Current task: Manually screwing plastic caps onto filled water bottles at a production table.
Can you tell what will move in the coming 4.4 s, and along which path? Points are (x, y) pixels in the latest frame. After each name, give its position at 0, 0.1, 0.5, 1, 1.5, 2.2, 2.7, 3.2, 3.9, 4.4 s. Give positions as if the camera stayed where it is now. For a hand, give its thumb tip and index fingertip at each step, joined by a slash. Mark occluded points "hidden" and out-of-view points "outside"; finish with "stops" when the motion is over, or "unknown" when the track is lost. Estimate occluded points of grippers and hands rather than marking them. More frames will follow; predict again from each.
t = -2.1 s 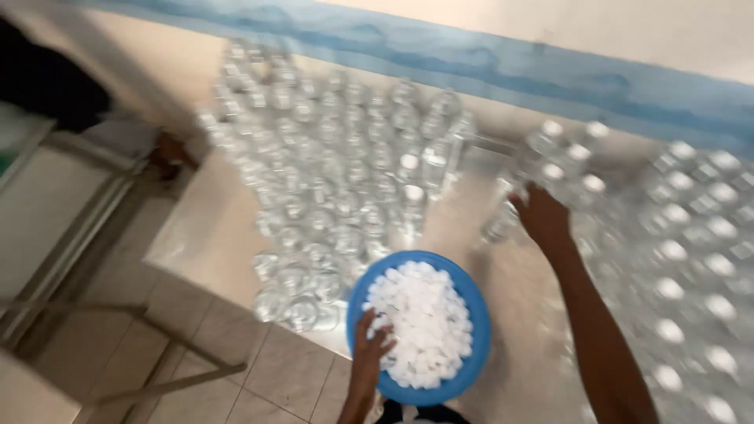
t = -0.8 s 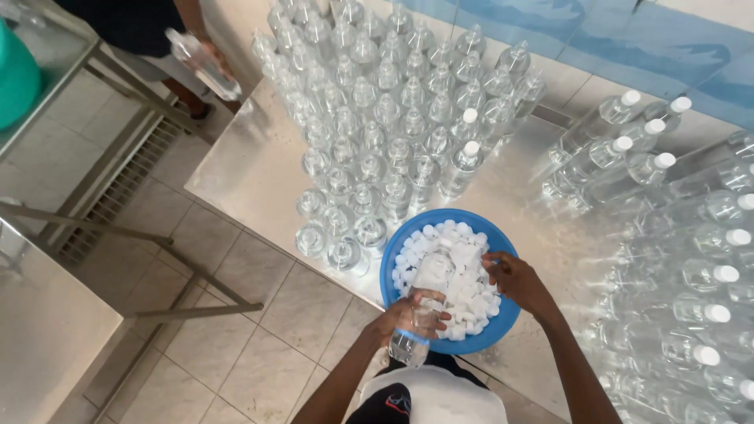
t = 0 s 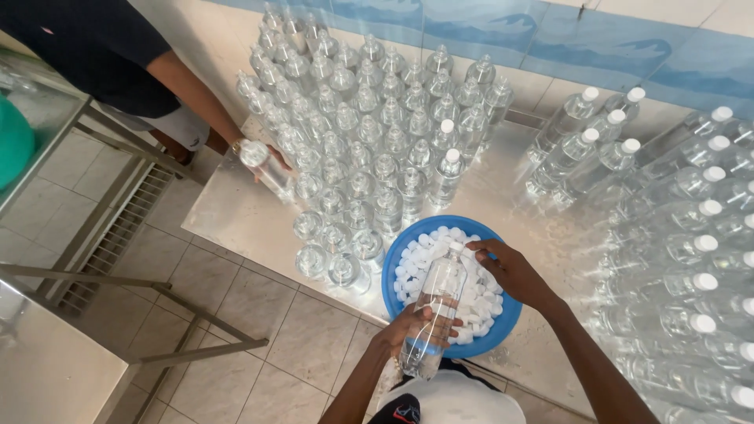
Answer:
clear water bottle with white cap: (434, 312) (432, 314) (430, 318) (427, 337) (438, 312) (425, 322) (449, 345) (442, 301) (632, 351) (638, 356)
left hand: (431, 312)/(455, 306) (429, 313)/(454, 307) (385, 347)/(451, 316) (422, 353)/(453, 333) (444, 336)/(440, 287) (427, 345)/(441, 318) (438, 334)/(448, 337) (504, 311)/(510, 299) (467, 334)/(469, 299) (440, 343)/(434, 301)
right hand: (480, 256)/(468, 248) (479, 254)/(467, 244) (478, 263)/(460, 250) (479, 288)/(462, 285) (495, 278)/(483, 289) (481, 281)/(467, 272) (507, 332)/(516, 315) (497, 281)/(504, 299) (663, 356)/(673, 355) (664, 361)/(684, 368)

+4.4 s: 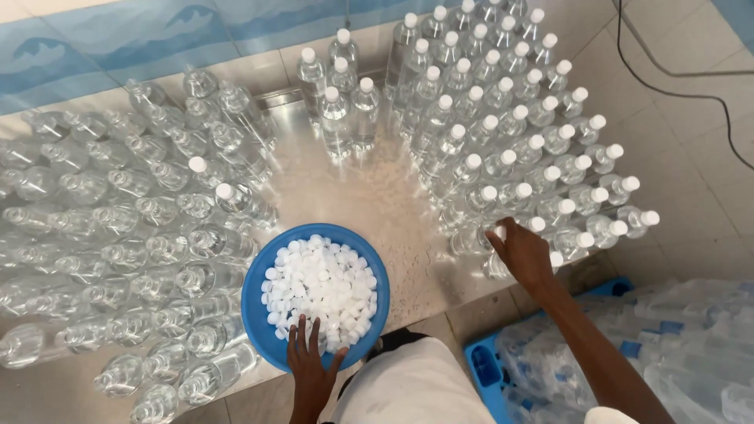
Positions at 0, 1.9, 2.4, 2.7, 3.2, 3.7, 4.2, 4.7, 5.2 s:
clear water bottle with white cap: (364, 114) (397, 142) (336, 299) (328, 330) (326, 328) (331, 337) (344, 347) (362, 316) (358, 330)
left hand: (346, 349)/(315, 320) (331, 315)/(319, 279) (322, 315)/(347, 286) (310, 332)/(332, 311) (308, 335)/(333, 315) (312, 366)/(338, 328) (323, 381)/(359, 359) (358, 372)/(339, 307) (343, 377)/(359, 333)
right hand: (487, 234)/(502, 227) (398, 137)/(396, 121) (303, 239)/(307, 239) (313, 261)/(314, 257) (319, 258)/(315, 255) (314, 273)/(295, 272) (354, 289)/(357, 281) (373, 258)/(422, 270) (395, 282)/(377, 271)

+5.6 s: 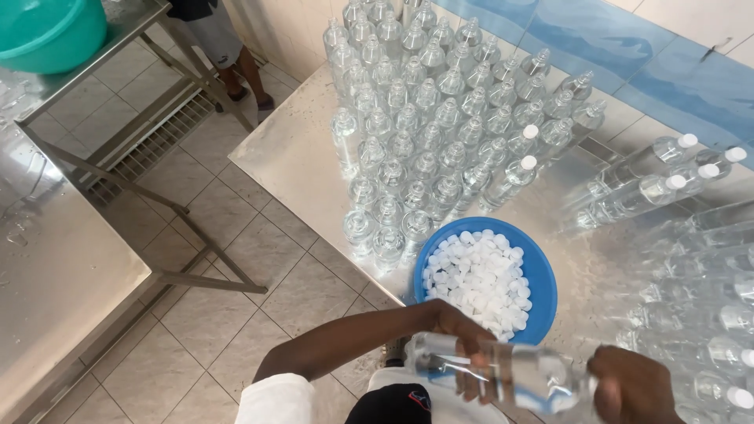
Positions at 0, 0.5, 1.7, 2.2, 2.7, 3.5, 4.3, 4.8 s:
clear water bottle with white cap: (501, 373) (533, 383) outside outside stops
left hand: (484, 365)/(509, 389) (521, 381)/(552, 375) (471, 363)/(494, 331) (480, 371)/(496, 331) (484, 372)/(497, 331) (482, 368)/(495, 328) (510, 374)/(523, 336) (490, 359)/(496, 322)

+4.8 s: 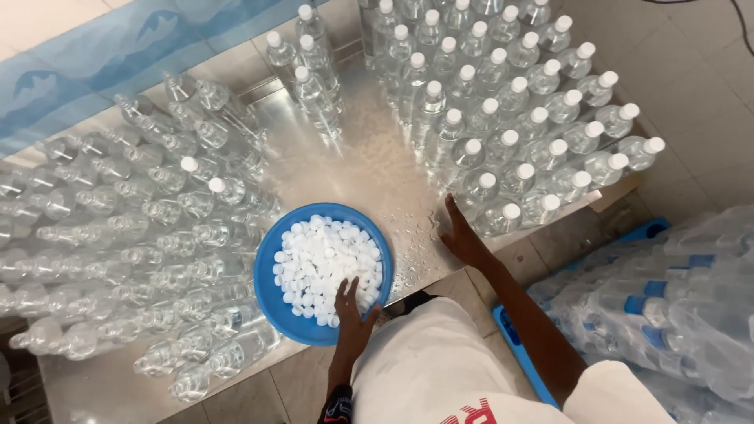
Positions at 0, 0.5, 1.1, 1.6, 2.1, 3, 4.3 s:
clear water bottle with white cap: (317, 105) (317, 105) (317, 112) (329, 160) (317, 290) (321, 313) (350, 291)
left hand: (380, 306)/(358, 280) (357, 303)/(336, 283) (344, 315)/(333, 304) (325, 294)/(311, 264) (317, 293)/(340, 267) (318, 316)/(344, 289) (359, 326)/(330, 277)
right hand: (438, 232)/(448, 196) (390, 204)/(391, 178) (316, 94)/(319, 79) (326, 142)/(329, 125) (290, 225)/(290, 227) (314, 231)/(298, 230) (395, 243)/(384, 236)

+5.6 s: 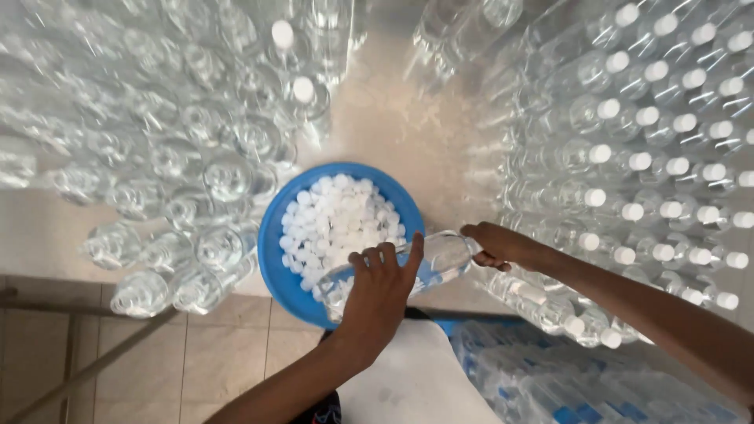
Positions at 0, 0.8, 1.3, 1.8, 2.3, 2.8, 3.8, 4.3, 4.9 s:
clear water bottle with white cap: (406, 271) (530, 23) outside outside outside stops
clear water bottle with white cap: (477, 29) (477, 29) (477, 29) (472, 31) (419, 238) (331, 290) (338, 360) (363, 292) (504, 125)
left hand: (391, 284)/(414, 236) (368, 272)/(338, 231) unknown
right hand: (460, 225)/(471, 252) (544, 10)/outside outside (477, 4)/outside (441, 196)/(457, 191) (377, 207)/(373, 202) (407, 340)/(404, 315) (443, 239)/(460, 261) (503, 89)/(513, 80)

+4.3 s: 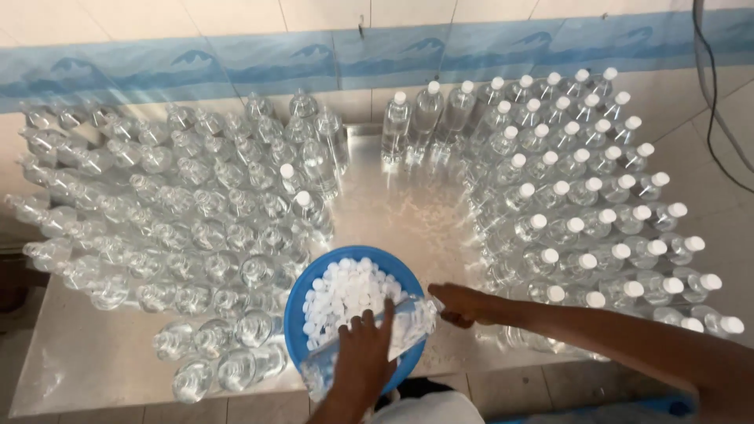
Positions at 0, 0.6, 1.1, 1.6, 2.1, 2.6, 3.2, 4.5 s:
clear water bottle with white cap: (371, 344) (437, 192) (459, 142) stops
clear water bottle with white cap: (425, 117) (425, 117) (425, 117) (425, 117) (427, 166) (381, 333) (353, 371) (391, 348)
left hand: (399, 363)/(388, 301) (406, 282)/(374, 239) (370, 319)/(348, 296) (377, 342)/(356, 321) (386, 335)/(369, 309) (366, 339)/(400, 315) (342, 378)/(374, 351) (410, 371)/(394, 316)
right hand: (431, 291)/(449, 304) (438, 174)/(445, 168) (463, 125)/(476, 116) (434, 99)/(443, 84) (427, 151)/(436, 141) (387, 252)/(387, 246) (372, 300)/(350, 294) (435, 300)/(445, 304)

